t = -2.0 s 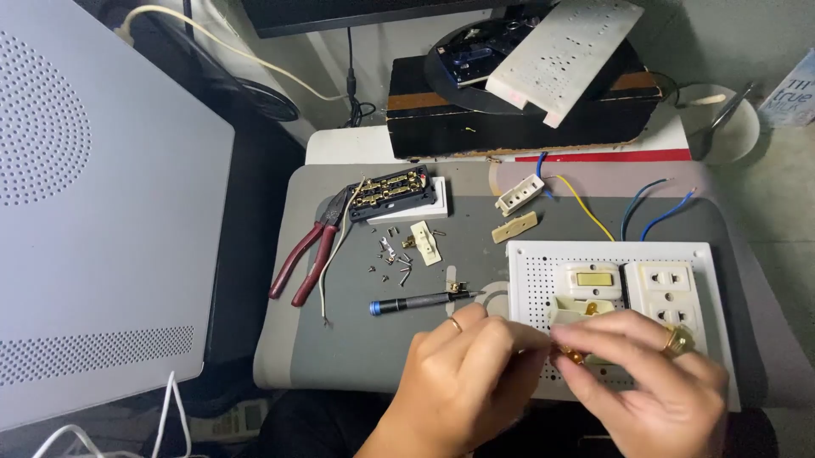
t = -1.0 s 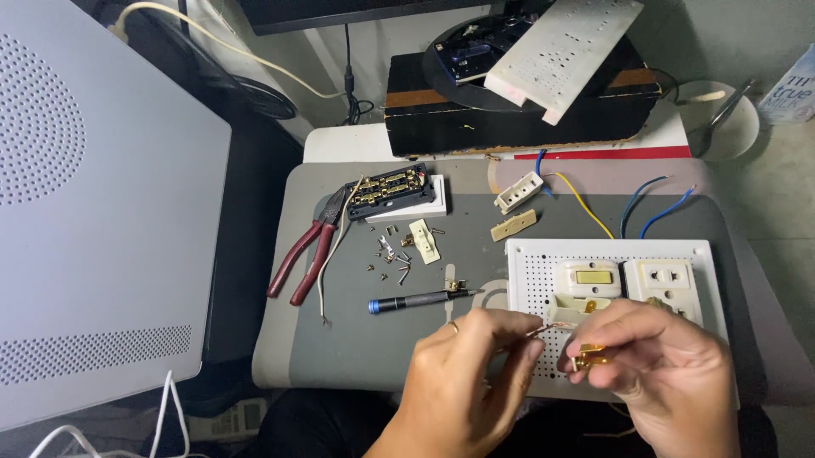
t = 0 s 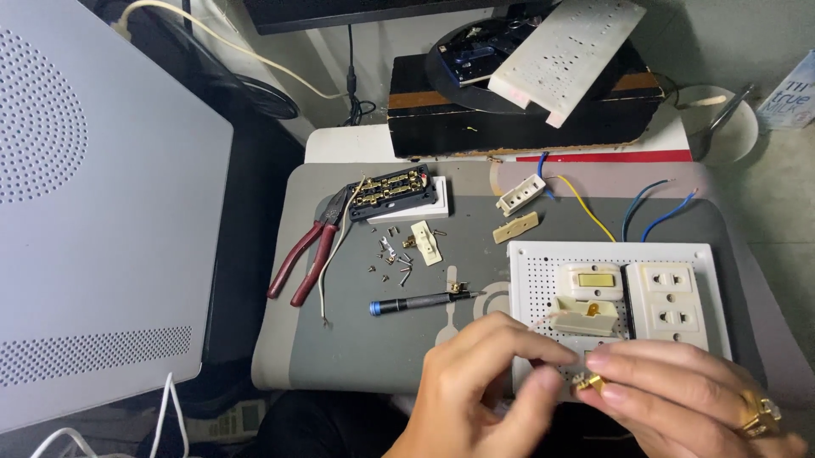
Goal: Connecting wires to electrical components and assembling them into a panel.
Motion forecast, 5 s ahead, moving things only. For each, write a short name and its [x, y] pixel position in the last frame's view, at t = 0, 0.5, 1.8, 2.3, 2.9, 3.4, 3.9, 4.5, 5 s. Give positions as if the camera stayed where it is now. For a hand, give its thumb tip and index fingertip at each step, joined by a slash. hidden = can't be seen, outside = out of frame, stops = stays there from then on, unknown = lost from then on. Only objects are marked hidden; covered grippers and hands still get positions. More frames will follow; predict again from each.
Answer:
brass screw terminal: [588, 380] [581, 382] [585, 360] [578, 362] [580, 366] [586, 363] [583, 358] [582, 359] [571, 366]
short cream wire: [524, 408] [515, 450] [567, 358] [423, 346] [419, 348] [528, 367] [534, 371] [545, 363] [536, 360]
left hand: [558, 369]/[569, 361] [575, 388]/[565, 381] [544, 356]/[551, 356] [507, 349]/[557, 355] [561, 370]/[555, 368] [571, 368]/[557, 361] [571, 366]/[553, 361] [571, 361]/[560, 352] [559, 365]/[554, 360]
right hand: [577, 406]/[601, 382] [577, 395]/[591, 379] [583, 369]/[592, 360] [586, 375]/[583, 360] [589, 385]/[582, 364] [580, 367]/[595, 350] [579, 355]/[601, 345] [573, 359]/[601, 342] [572, 376]/[584, 349]

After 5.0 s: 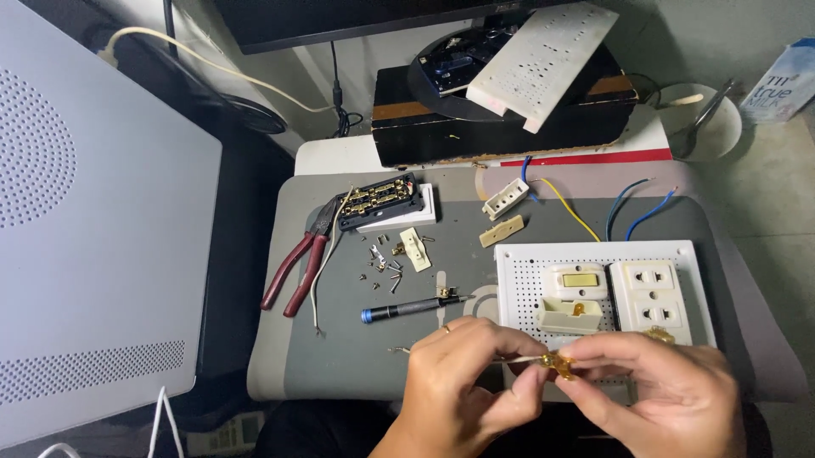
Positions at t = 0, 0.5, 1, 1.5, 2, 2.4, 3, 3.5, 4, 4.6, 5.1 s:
brass screw terminal: [558, 365] [562, 352] [552, 368] [548, 355] [552, 346] [548, 343] [554, 354] [527, 362] [524, 353] [516, 353] [535, 380]
short cream wire: [520, 360] [516, 367] [502, 363] [495, 361] [501, 366] [500, 372] [537, 375] [490, 431] hidden hidden hidden
left hand: [541, 365]/[536, 359] [554, 365]/[536, 354] [538, 371]/[530, 359] [537, 360]/[528, 356] [540, 357]/[523, 359] [533, 357]/[518, 356] [533, 381]/[548, 331] [522, 366]/[520, 358] [521, 357]/[505, 355] [512, 356]/[494, 357] [528, 380]/[519, 380]
right hand: [559, 375]/[570, 348] [565, 354]/[575, 337] [563, 373]/[562, 351] [549, 360]/[559, 350] [560, 346]/[567, 352] [562, 349]/[558, 344] [571, 346]/[568, 348] [558, 352]/[553, 360] [554, 347]/[547, 348] [543, 384]/[530, 361] [534, 391]/[548, 378]

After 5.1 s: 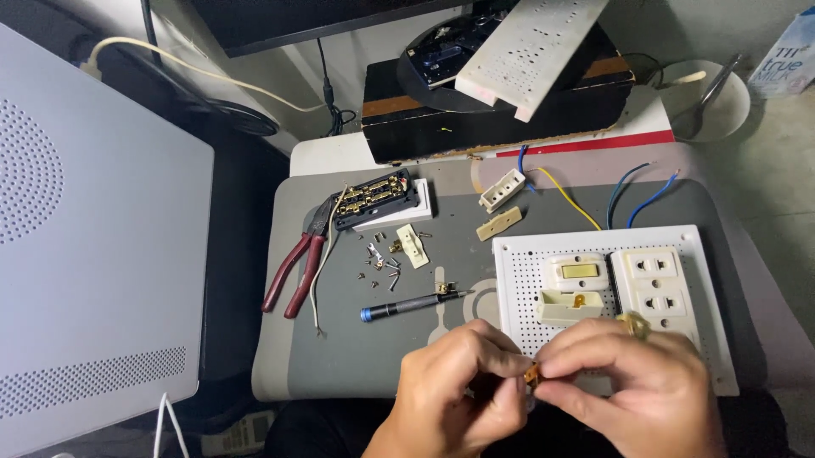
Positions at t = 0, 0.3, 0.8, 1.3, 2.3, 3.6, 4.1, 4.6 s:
brass screw terminal: [532, 374] [531, 371] [544, 378] [547, 376] [548, 361] [556, 345] [544, 348] [523, 359]
short cream wire: hidden hidden hidden [465, 389] [503, 356] [519, 361] [489, 386] [490, 391]
black screwdriver with blue cap: [411, 304] [411, 304] [411, 304] [411, 304] [411, 304] [411, 304] [417, 307] [327, 352]
left hand: [524, 375]/[514, 375] [516, 371]/[515, 369] [530, 388]/[515, 372] [530, 384]/[512, 370] [525, 356]/[526, 353] [514, 383]/[494, 348] [399, 324]/[390, 313] [314, 368]/[346, 334]
right hand: [533, 385]/[546, 371] [525, 374]/[528, 335] [539, 389]/[556, 379] [539, 388]/[552, 377] [531, 362]/[555, 362] [548, 354]/[569, 347] [539, 357]/[559, 351] [518, 370]/[535, 360]

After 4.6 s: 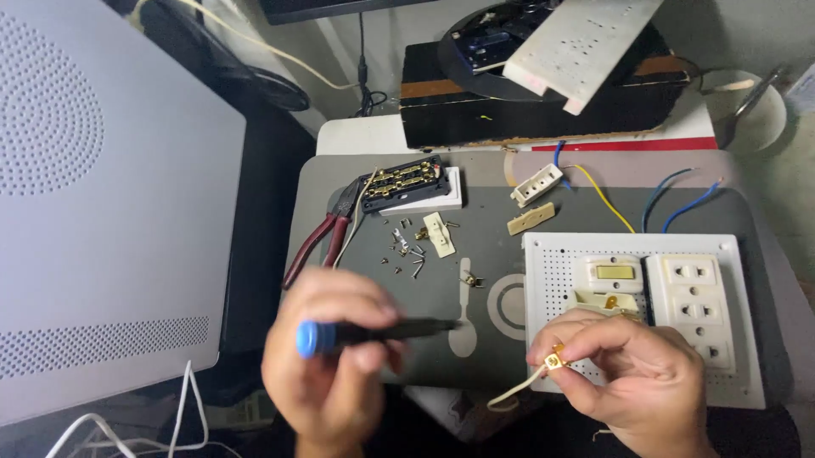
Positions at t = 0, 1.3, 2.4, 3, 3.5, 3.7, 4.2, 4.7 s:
brass screw terminal: [555, 358] [537, 377] [540, 377] [539, 371] [539, 367] [539, 363] [596, 337] [579, 316]
short cream wire: [520, 387] [507, 404] [516, 396] [516, 400] [514, 398] [515, 399] [573, 346] [555, 335]
black screwdriver with blue cap: [376, 333] [450, 376] [478, 377] [483, 382] [482, 377] [483, 375] [535, 355] [515, 343]
left hand: [366, 348]/[389, 317] [470, 397]/[392, 356] [475, 387]/[455, 374] [491, 391]/[464, 383] [507, 378]/[469, 386] [498, 388]/[461, 375] [579, 374]/[530, 379] [566, 348]/[553, 354]
right hand: [549, 368]/[569, 359] [531, 388]/[545, 379] [537, 378]/[547, 374] [537, 378]/[544, 375] [544, 374]/[551, 371] [547, 374]/[554, 371] [593, 350]/[610, 326] [578, 341]/[553, 312]

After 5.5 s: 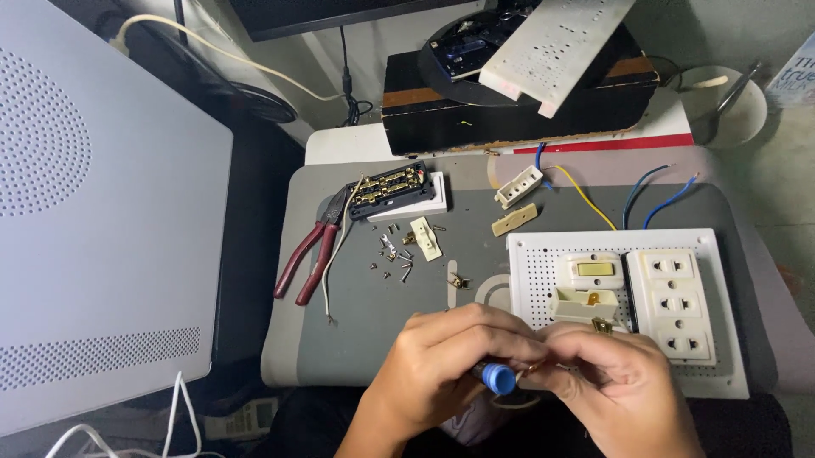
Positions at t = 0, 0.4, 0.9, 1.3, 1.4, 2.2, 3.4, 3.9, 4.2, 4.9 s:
brass screw terminal: [536, 364] [534, 358] [521, 366] [521, 371] [540, 357] [550, 356] [540, 361] [538, 352] [543, 348] [562, 325]
short cream wire: [512, 406] [514, 408] [503, 405] [510, 398] [520, 385] hidden [558, 379] stops
black screwdriver with blue cap: [484, 374] [485, 370] [396, 371] [417, 368] [439, 340] [462, 346] [463, 354] [476, 348] [479, 346] [339, 277]
left hand: [523, 364]/[536, 355] [510, 376]/[525, 322] [378, 387]/[340, 334] [388, 379]/[359, 339] [415, 344]/[391, 319] [472, 352]/[481, 341] [482, 368]/[481, 348] [484, 360]/[488, 339] [487, 357]/[491, 341] [344, 282]/[332, 287]
right hand: [525, 369]/[537, 369] [530, 373]/[518, 359] [519, 381]/[514, 378] [522, 387]/[525, 374] [531, 368]/[541, 369] [557, 351]/[552, 346] [545, 359]/[545, 353] [552, 348]/[544, 345] [550, 347]/[551, 350] [559, 335]/[538, 332]

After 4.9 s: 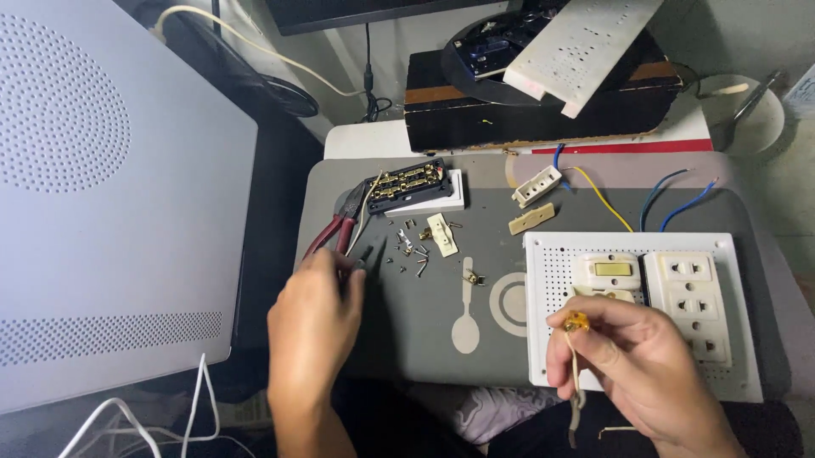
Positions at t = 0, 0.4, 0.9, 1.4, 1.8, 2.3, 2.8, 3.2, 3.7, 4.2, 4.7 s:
brass screw terminal: [576, 323] [559, 334] [518, 364] [541, 376] [493, 315] [501, 298] [515, 318] [520, 336] [507, 348] [492, 362] hidden
short cream wire: [576, 377] [564, 385] [559, 374] [552, 361] [501, 366] [457, 365] [458, 377] [489, 357] [525, 333] [412, 341] [389, 366]
black screwdriver with blue cap: [355, 268] [361, 278] [370, 292] stops
cream fuse housing with brass clip and wire: [602, 296] [602, 296] [602, 296] [602, 296] [602, 296] [597, 312] [597, 344] [586, 366] [645, 349] [621, 361] [594, 333]
left hand: [358, 274]/[346, 278] [382, 270]/[369, 251] [522, 377]/[532, 358] [546, 387]/[542, 361] [492, 318]/[501, 302] [500, 307]/[516, 293] [507, 325]/[512, 292] [502, 340]/[496, 293] [505, 346]/[502, 343] [429, 300]/[453, 268] [489, 344]/[520, 370]
right hand: [573, 333]/[551, 329] [553, 350]/[530, 342] [529, 369]/[521, 362] [552, 364]/[552, 359] [671, 282]/[676, 257] [572, 326]/[577, 307] [566, 347]/[567, 327] [549, 358]/[538, 341] [603, 337]/[592, 336] [576, 364]/[576, 315] [567, 319]/[586, 275]

